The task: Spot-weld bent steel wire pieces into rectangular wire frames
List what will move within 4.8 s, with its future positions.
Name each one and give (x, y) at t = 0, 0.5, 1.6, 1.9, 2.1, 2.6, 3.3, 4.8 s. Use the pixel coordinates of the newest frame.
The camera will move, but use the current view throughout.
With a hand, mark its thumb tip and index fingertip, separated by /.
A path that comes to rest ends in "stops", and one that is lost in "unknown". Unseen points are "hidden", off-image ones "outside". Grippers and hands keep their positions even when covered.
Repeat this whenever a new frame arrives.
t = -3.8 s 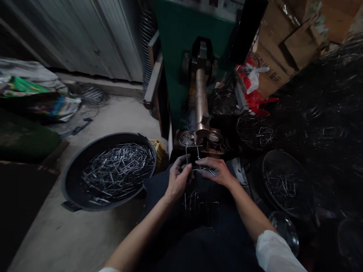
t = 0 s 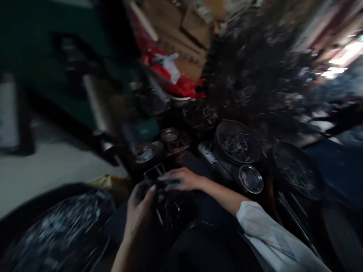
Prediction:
U-shaped steel wire: (154, 174) (140, 178) (127, 176) (129, 176) (128, 174) (115, 158) (66, 206) hidden
left hand: (156, 186)/(154, 182) (141, 188)/(140, 184) (129, 185)/(129, 183) (128, 184)/(128, 181) (129, 180)/(128, 179) (117, 161)/(114, 162) (73, 200)/(70, 203) (144, 184)/(145, 186)
right hand: (166, 191)/(157, 182) (153, 194)/(141, 184) (144, 191)/(133, 182) (144, 189)/(134, 179) (143, 184)/(140, 172) (138, 158)/(144, 159) (175, 168)/(175, 163) (160, 197)/(149, 189)

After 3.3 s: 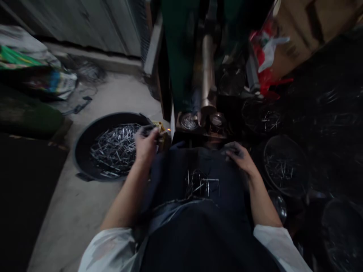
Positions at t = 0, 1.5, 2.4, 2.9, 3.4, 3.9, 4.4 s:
U-shaped steel wire: hidden (198, 148) (197, 141) (197, 138) (196, 136) stops
left hand: (157, 129)/(153, 130) (198, 148)/(195, 150) (197, 141)/(196, 140) (197, 138)/(196, 136) (196, 135)/(195, 132) (195, 134)/(195, 132) (195, 128)/(194, 126)
right hand: (225, 153)/(224, 148) (203, 166)/(199, 154) (201, 159)/(198, 147) (202, 156)/(198, 144) (201, 154)/(197, 141) (201, 152)/(197, 140) (202, 145)/(207, 140)

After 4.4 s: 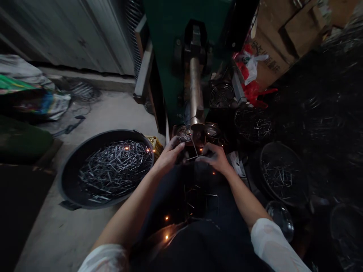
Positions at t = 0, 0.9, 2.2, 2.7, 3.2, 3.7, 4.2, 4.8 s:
U-shaped steel wire: (189, 149) (184, 132) hidden hidden hidden hidden hidden hidden
bunch of short straight wires: hidden hidden hidden hidden hidden (251, 183) (220, 169) (207, 175)
left hand: (188, 143)/(188, 141) (181, 129)/(179, 129) (185, 204)/(182, 205) (185, 196)/(184, 198) (195, 194)/(193, 200) (201, 248)/(200, 249) (190, 172)/(189, 168) (190, 166)/(188, 159)
right hand: (196, 160)/(202, 154) (206, 144)/(205, 145) (270, 217)/(272, 219) unknown

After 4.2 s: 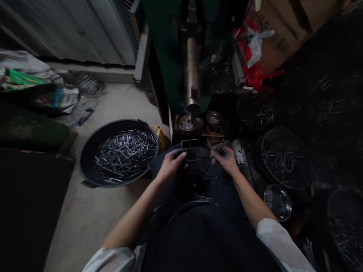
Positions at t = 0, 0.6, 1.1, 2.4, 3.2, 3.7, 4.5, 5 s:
U-shaped steel wire: (188, 145) (188, 141) (188, 139) (187, 132) (185, 118) (183, 113) hidden hidden
bunch of short straight wires: (217, 150) (205, 156) (206, 155) (205, 149) (208, 130) (206, 128) (225, 152) (226, 150)
left hand: (188, 152)/(188, 151) (189, 147)/(188, 143) (189, 145)/(188, 141) (187, 138)/(187, 134) (186, 120)/(185, 118) (185, 116)/(184, 115) (194, 181)/(191, 179) (192, 169)/(192, 172)
right hand: (211, 152)/(212, 150) (195, 156)/(192, 148) (196, 155)/(193, 146) (194, 149)/(191, 140) (197, 127)/(198, 129) (197, 127)/(197, 126) (218, 152)/(219, 149) (220, 151)/(221, 150)

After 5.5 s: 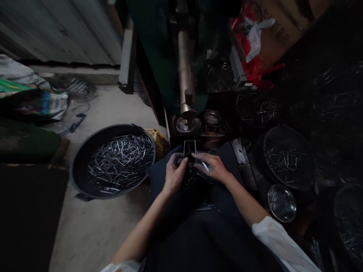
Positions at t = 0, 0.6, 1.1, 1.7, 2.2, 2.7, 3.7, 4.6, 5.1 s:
U-shaped steel wire: (190, 149) (188, 143) (186, 142) (185, 139) (184, 137) (180, 124) hidden hidden hidden
U-shaped steel wire: hidden hidden hidden hidden hidden hidden hidden (190, 154) (189, 147)
bunch of short straight wires: (205, 165) (204, 161) (203, 160) (202, 157) (203, 156) (207, 135) (231, 149) (226, 152) (205, 164)
left hand: (189, 158)/(185, 158) (185, 153)/(184, 154) (184, 153)/(183, 153) (183, 150)/(182, 151) (183, 150)/(182, 149) (182, 128)/(178, 129) (171, 157)/(169, 155) (191, 162)/(192, 163) (190, 158)/(187, 157)
right hand: (196, 167)/(191, 156) (194, 162)/(188, 151) (193, 161)/(188, 150) (193, 159)/(187, 147) (193, 158)/(187, 146) (195, 133)/(196, 134) (225, 153)/(228, 148) (222, 154)/(224, 153) (197, 164)/(191, 154)

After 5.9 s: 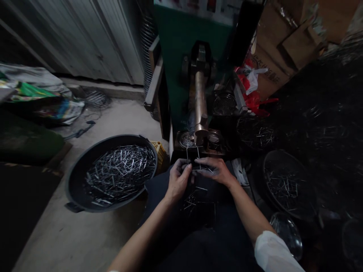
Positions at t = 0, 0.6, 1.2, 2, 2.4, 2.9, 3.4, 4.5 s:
U-shaped steel wire: (193, 154) (190, 141) (179, 139) hidden hidden hidden hidden hidden
U-shaped steel wire: hidden hidden hidden hidden (197, 162) (193, 160) (192, 157) (190, 144)
bunch of short straight wires: (209, 170) (212, 151) (217, 153) (230, 168) (222, 166) (207, 176) (206, 172) (209, 154)
left hand: (193, 164)/(190, 165) (192, 145)/(188, 146) (178, 144)/(175, 145) (213, 205)/(212, 209) (195, 166)/(193, 168) (194, 163)/(193, 163) (193, 159)/(193, 160) (192, 144)/(191, 144)
right hand: (199, 173)/(195, 161) (202, 149)/(204, 152) (209, 154)/(210, 150) (224, 167)/(226, 164) (219, 169)/(219, 166) (198, 177)/(195, 164) (199, 175)/(195, 161) (199, 155)/(204, 154)

